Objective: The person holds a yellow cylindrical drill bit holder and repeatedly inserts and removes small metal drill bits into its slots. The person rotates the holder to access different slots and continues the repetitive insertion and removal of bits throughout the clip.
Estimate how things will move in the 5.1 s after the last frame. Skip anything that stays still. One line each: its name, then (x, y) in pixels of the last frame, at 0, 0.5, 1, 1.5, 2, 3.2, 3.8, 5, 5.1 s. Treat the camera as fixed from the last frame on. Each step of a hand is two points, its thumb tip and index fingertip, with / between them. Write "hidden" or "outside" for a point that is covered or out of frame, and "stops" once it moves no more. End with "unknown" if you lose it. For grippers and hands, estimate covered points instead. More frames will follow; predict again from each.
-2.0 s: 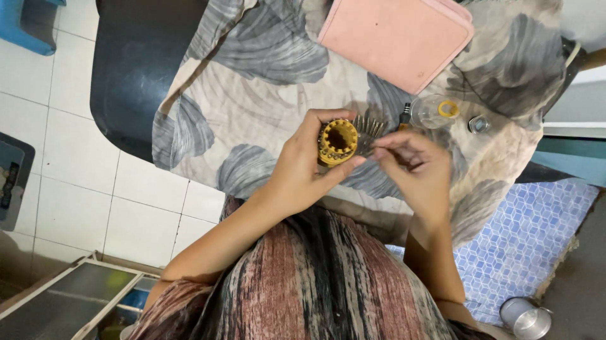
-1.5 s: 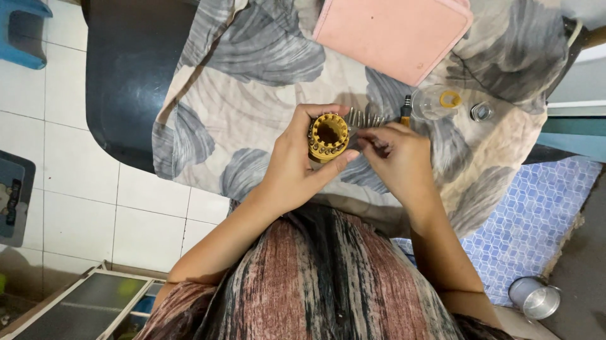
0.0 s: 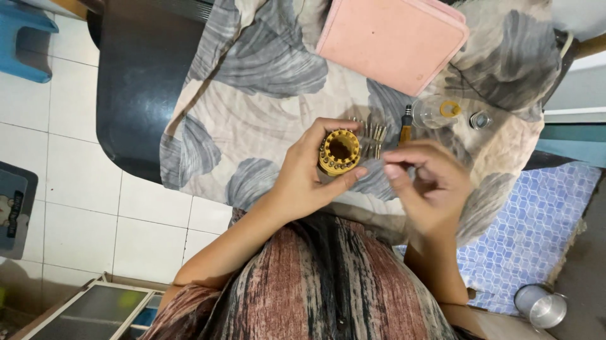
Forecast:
yellow cylindrical bit holder: (339, 152) (340, 153) (343, 153) (331, 145) (333, 149) (349, 145) (332, 135) (347, 149) (346, 150)
small metal bit: hidden (359, 158) (390, 152) (367, 144) (368, 141) hidden hidden hidden hidden
left hand: (363, 171)/(353, 126) (357, 170)/(351, 125) (362, 172)/(354, 128) (353, 161)/(341, 122) (356, 166)/(344, 125) (345, 167)/(348, 118) (344, 154)/(331, 111) (359, 174)/(346, 123) (360, 172)/(346, 122)
right hand: (389, 167)/(391, 156) (362, 165)/(369, 153) (401, 145)/(407, 141) (372, 149)/(373, 140) (370, 147)/(374, 136) (371, 156)/(379, 146) (372, 148)/(371, 139) (372, 167)/(377, 158) (369, 164)/(375, 153)

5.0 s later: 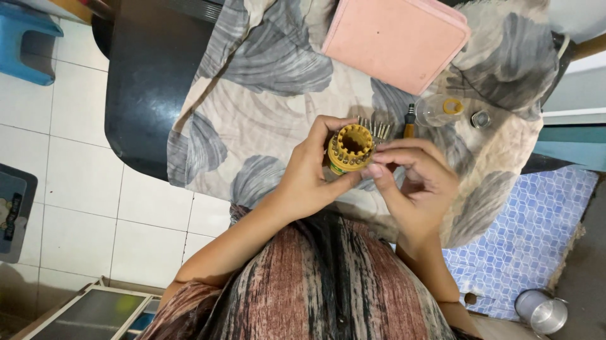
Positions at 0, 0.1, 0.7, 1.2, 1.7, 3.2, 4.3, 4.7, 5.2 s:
yellow cylindrical bit holder: (350, 148) (349, 149) (352, 151) (341, 142) (330, 140) (348, 155) (322, 138) (323, 139) (340, 153)
small metal bit: (369, 161) (366, 159) (369, 161) (404, 150) (362, 143) hidden hidden hidden hidden
small metal bit: hidden hidden hidden hidden hidden (367, 163) (360, 143) (358, 142) hidden
left hand: (362, 173)/(350, 123) (364, 171)/(349, 123) (362, 167)/(352, 125) (360, 159)/(341, 122) (350, 156)/(330, 119) (341, 179)/(370, 128) (324, 162)/(338, 113) (325, 161)/(338, 114) (336, 177)/(336, 127)
right hand: (375, 166)/(380, 157) (372, 163)/(377, 152) (370, 161)/(379, 151) (416, 147)/(424, 139) (368, 148)/(370, 139) (369, 168)/(377, 156) (365, 146)/(368, 139) (362, 144)/(365, 135) (388, 161)/(391, 152)

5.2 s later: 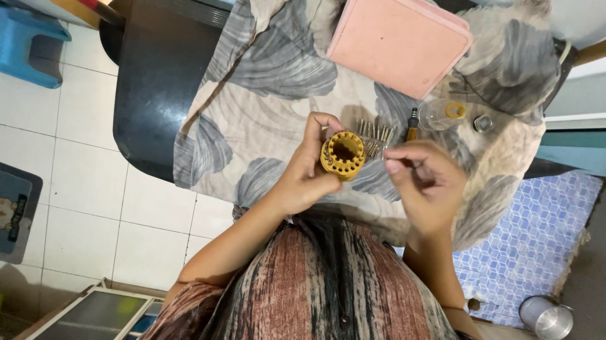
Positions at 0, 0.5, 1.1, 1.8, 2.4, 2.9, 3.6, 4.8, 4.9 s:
yellow cylindrical bit holder: (343, 155) (346, 159) (346, 155) (328, 146) (331, 146) (353, 151) (354, 151) (328, 140) (328, 140)
small metal bit: hidden (367, 165) (392, 157) (361, 145) hidden hidden hidden hidden hidden
small metal bit: hidden hidden hidden hidden hidden hidden (370, 160) (357, 143) (357, 143)
left hand: (338, 179)/(339, 129) (348, 185)/(343, 135) (351, 178)/(341, 135) (340, 166)/(321, 128) (336, 170)/(326, 131) (352, 179)/(366, 129) (355, 174)/(357, 125) (339, 160)/(330, 116) (340, 159)/(330, 116)
right hand: (390, 163)/(393, 154) (368, 170)/(376, 160) (403, 153)/(411, 147) (365, 147)/(364, 140) (402, 136)/(406, 129) (369, 173)/(388, 157) (372, 163)/(380, 154) (363, 147)/(363, 138) (363, 147)/(363, 138)

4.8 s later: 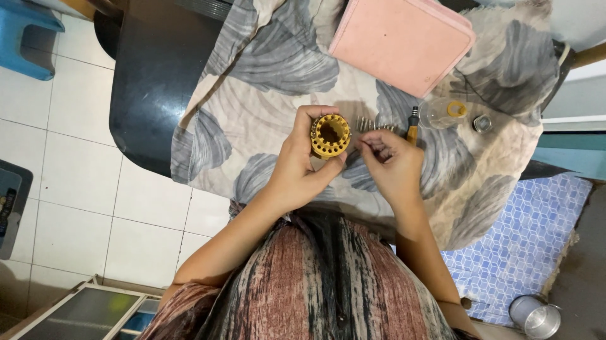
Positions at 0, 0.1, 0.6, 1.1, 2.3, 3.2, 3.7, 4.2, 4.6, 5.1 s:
yellow cylindrical bit holder: (329, 136) (330, 136) (335, 146) (349, 156) (331, 140) (339, 139) (360, 147) (358, 149) (337, 135) (337, 138)
small metal bit: hidden hidden hidden (368, 171) (367, 140) hidden hidden hidden hidden hidden
small metal bit: hidden hidden hidden hidden hidden hidden (377, 163) (378, 158) (406, 145) hidden
left hand: (340, 156)/(332, 112) (341, 156)/(332, 112) (361, 171)/(344, 124) (365, 178)/(343, 132) (352, 157)/(323, 120) (351, 164)/(346, 115) (367, 172)/(366, 119) (362, 169)/(359, 120) (353, 157)/(339, 110) (351, 160)/(340, 110)
right hand: (363, 144)/(363, 135) (363, 144)/(364, 135) (407, 139)/(410, 132) (372, 175)/(378, 164) (373, 142)/(376, 132) (410, 142)/(412, 133) (379, 167)/(387, 158) (378, 160)/(387, 153) (415, 141)/(427, 127) (360, 141)/(363, 134)

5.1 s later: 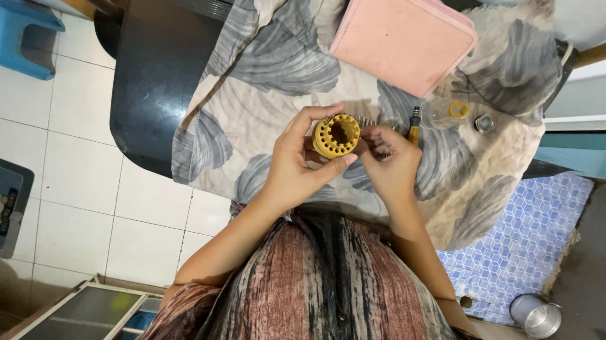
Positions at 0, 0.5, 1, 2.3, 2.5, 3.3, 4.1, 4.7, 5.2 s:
yellow cylindrical bit holder: (336, 136) (336, 138) (360, 151) (370, 150) (370, 151) (323, 125) (342, 144) (359, 156) (367, 160)
small metal bit: hidden hidden hidden (386, 161) (389, 160) (352, 132) hidden hidden hidden
left hand: (351, 158)/(339, 108) (351, 160)/(340, 110) (362, 181)/(373, 114) (376, 172)/(367, 116) (373, 174)/(368, 121) (339, 145)/(322, 97) (357, 174)/(349, 114) (351, 171)/(364, 127) (365, 173)/(372, 132)
right hand: (360, 140)/(363, 133) (357, 140)/(362, 130) (402, 164)/(402, 151) (385, 164)/(395, 156) (390, 162)/(399, 158) (359, 131)/(356, 124) (389, 153)/(392, 146) (380, 171)/(385, 162) (380, 170)/(391, 165)

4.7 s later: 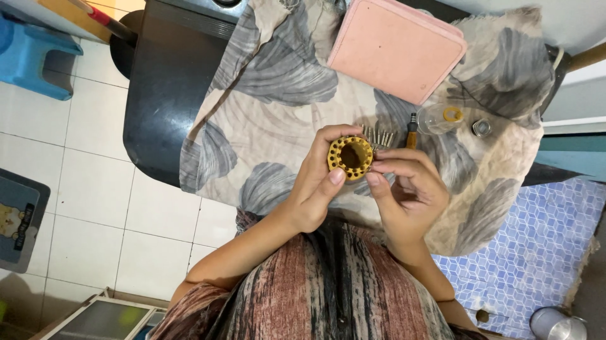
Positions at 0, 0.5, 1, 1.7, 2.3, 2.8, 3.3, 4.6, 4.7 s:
yellow cylindrical bit holder: (349, 158) (358, 161) (331, 142) (320, 138) (321, 142) (344, 162) (349, 157) (315, 144) (316, 145)
small metal bit: (369, 169) (375, 172) (404, 148) (352, 123) hidden hidden hidden hidden hidden
small metal bit: hidden hidden hidden hidden hidden hidden (369, 166) (349, 122) (349, 122)
left hand: (341, 171)/(355, 131) (355, 174)/(362, 136) (325, 147)/(333, 120) (316, 141)/(324, 115) (314, 144)/(330, 120) (335, 166)/(359, 141) (350, 165)/(360, 137) (305, 143)/(307, 122) (306, 143)/(309, 122)
right hand: (372, 173)/(377, 164) (373, 172)/(384, 167) (414, 139)/(422, 135) (354, 123)/(355, 116) (378, 118)/(376, 108) (363, 179)/(373, 167) (369, 169)/(379, 159) (351, 123)/(353, 117) (351, 123)/(353, 116)

